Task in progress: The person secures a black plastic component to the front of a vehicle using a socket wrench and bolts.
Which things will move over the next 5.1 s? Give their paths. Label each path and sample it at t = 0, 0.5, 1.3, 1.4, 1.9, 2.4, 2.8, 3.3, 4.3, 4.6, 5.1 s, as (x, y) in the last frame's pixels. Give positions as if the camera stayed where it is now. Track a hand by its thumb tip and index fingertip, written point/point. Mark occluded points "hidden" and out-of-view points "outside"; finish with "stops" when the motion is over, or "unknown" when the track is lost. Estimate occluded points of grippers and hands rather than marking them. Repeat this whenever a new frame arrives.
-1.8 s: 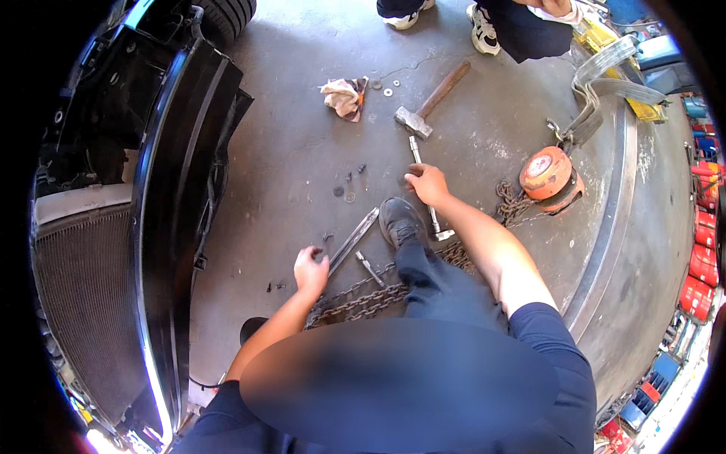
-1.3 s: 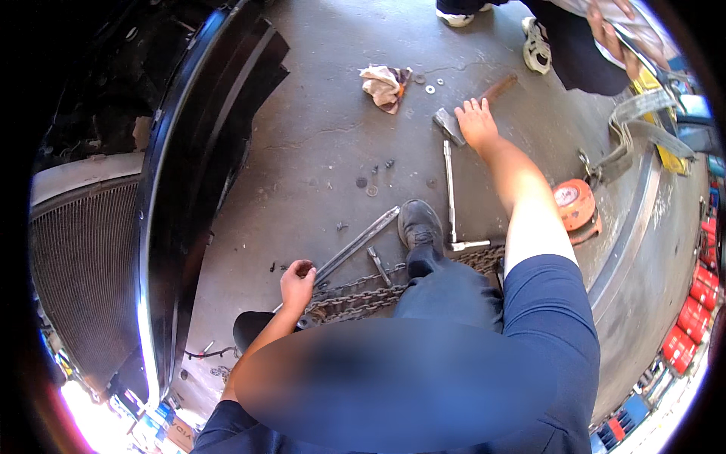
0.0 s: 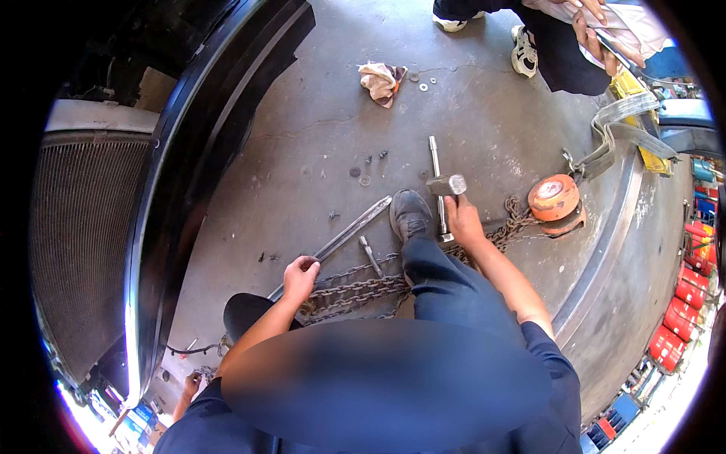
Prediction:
wooden-handled sledge hammer: (455, 197) (446, 176) (451, 176) (464, 176) (452, 184) (440, 172) (460, 134) (470, 147) stops
large dark metal washer: (424, 176) (424, 176) (424, 176) (424, 176) (424, 176) (424, 176) (424, 176) (389, 178) (353, 171) (349, 189) (374, 201)
small metal bolt: (306, 264) (294, 269) (298, 265) (297, 266) (297, 264) (294, 263) (289, 262) (328, 228) (329, 222) (346, 193) (367, 202)
left hand: (315, 265)/(315, 263) (304, 266)/(304, 265) (306, 264)/(305, 262) (307, 265)/(306, 263) (306, 264)/(305, 262) (304, 262)/(303, 261) (298, 260)/(298, 258) (336, 227)/(336, 223) (324, 222)/(328, 218) (340, 191)/(351, 186) (367, 195)/(380, 191)
right hand: (449, 197)/(455, 198) (438, 176)/(448, 177) (444, 176)/(452, 177) (449, 175)/(458, 176) (441, 186)/(452, 187) (436, 174)/(449, 174) (441, 151)/(449, 141) (393, 183)/(396, 177) (357, 168)/(355, 160) (359, 190)/(355, 182) (385, 206)/(380, 197)

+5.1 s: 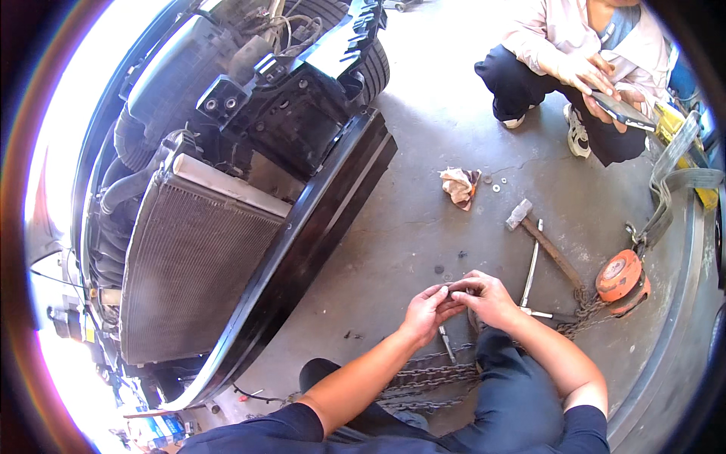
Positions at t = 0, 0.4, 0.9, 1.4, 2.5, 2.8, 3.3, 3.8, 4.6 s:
socket wrench with long extension: (530, 279) (530, 279) (531, 275) (541, 290) (408, 180) (401, 178) (408, 187) (396, 174) (382, 150)
large dark metal washer: (447, 291) (449, 295) (431, 287) (417, 299) (291, 112) (296, 109) (300, 109) hidden hidden
small metal bolt: (444, 293) (445, 296) (422, 288) (419, 301) (296, 109) (299, 111) (301, 110) (300, 100) hidden
left hand: (444, 287)/(455, 284) (443, 291)/(453, 289) (423, 284)/(428, 282) (414, 287)/(422, 292) (284, 105)/(294, 105) (291, 98)/(302, 102) (296, 99)/(303, 106) (286, 101)/(293, 100) (305, 101)/(314, 95)
right hand: (458, 296)/(454, 288) (454, 299)/(455, 288) (518, 300)/(533, 293) (556, 313)/(554, 315) (458, 230)/(445, 216) (456, 233)/(447, 217) (457, 235)/(442, 229) (434, 235)/(423, 194) (424, 191)/(406, 171)

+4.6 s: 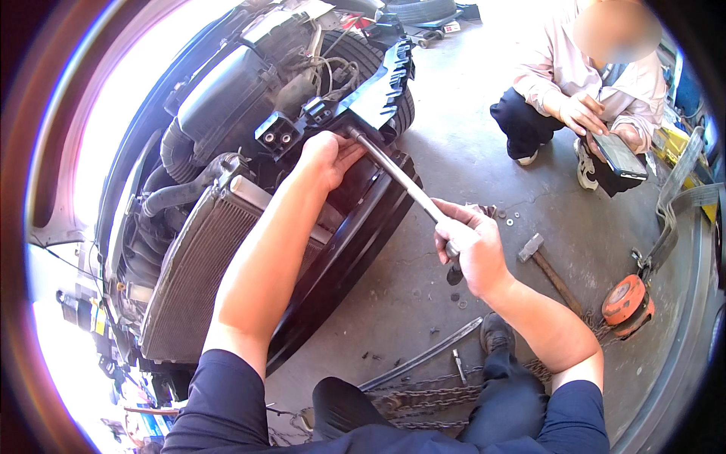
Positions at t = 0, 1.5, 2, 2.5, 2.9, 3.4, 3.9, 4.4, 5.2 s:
socket wrench with long extension: (412, 188) (405, 191) (422, 176) (412, 183) (418, 176) (414, 176) (408, 175) (417, 178) (418, 184)
left hand: (344, 139)/(351, 135) (361, 135)/(381, 147) (368, 132)/(380, 141) (367, 137)/(384, 148) stops
right hand: (444, 222)/(430, 206) (440, 222)/(420, 210) (467, 197)/(447, 192) (465, 212)/(444, 210) (466, 194)/(449, 190) (460, 203)/(442, 192) (447, 210)/(433, 200) (472, 204)/(450, 199) (474, 214)/(455, 209)

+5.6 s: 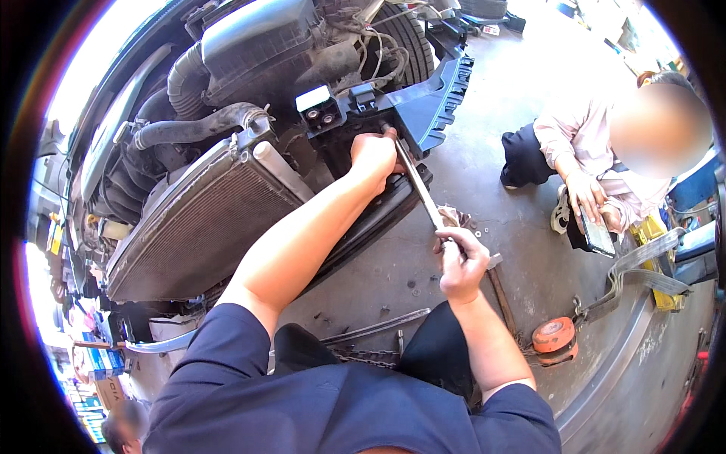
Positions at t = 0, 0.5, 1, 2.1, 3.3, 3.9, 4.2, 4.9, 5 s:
socket wrench with long extension: (423, 193) (419, 211) (409, 200) (428, 216) (394, 336) (409, 318) (383, 337) (384, 344) (393, 330)
left hand: (393, 129)/(401, 145) (394, 131)/(398, 148) (384, 126)/(394, 139) (359, 139)/(369, 142) (334, 350)/(345, 362) (366, 364)/(367, 365) (363, 358)/(369, 361) (346, 355)/(350, 356) (337, 348)/(342, 348)
right hand: (455, 241)/(446, 231) (454, 251)/(443, 243) (428, 247)/(421, 231) (469, 270)/(461, 250) (396, 343)/(395, 342) (401, 340)/(395, 335) (371, 368)/(369, 356) (381, 360)/(379, 356) (393, 348)/(385, 341)

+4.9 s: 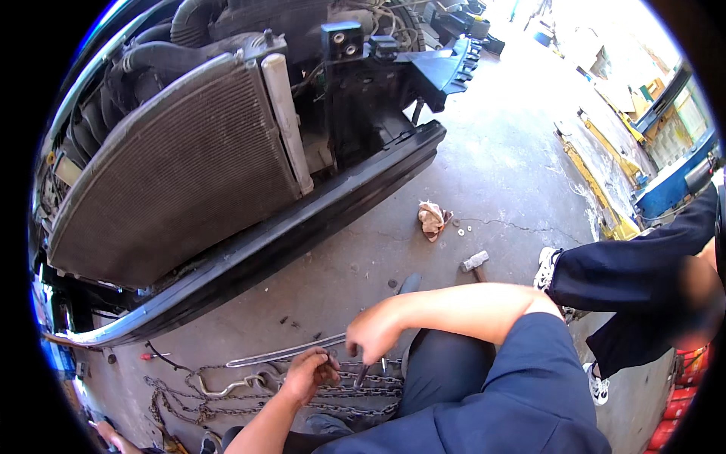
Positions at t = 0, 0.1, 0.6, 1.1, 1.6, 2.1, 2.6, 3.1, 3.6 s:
socket wrench with long extension: (374, 340) (389, 318) (521, 204) (435, 182) (433, 172) (419, 159) (397, 160) (433, 155) (441, 153)
left hand: (324, 359)/(329, 360) (315, 347)/(321, 348) (366, 83)/(380, 95) (354, 90)/(368, 93) (367, 84)/(382, 88) (369, 87)/(379, 85) (366, 89)/(377, 88) (390, 85)/(400, 94) (390, 82)/(401, 92)
right hand: (372, 360)/(368, 357) (392, 340)/(379, 334) (587, 256)/(569, 229) (485, 237)/(480, 210) (476, 228)/(478, 199) (457, 195)/(456, 174) (418, 198)/(425, 171) (463, 174)/(453, 162) (479, 170)/(470, 160)

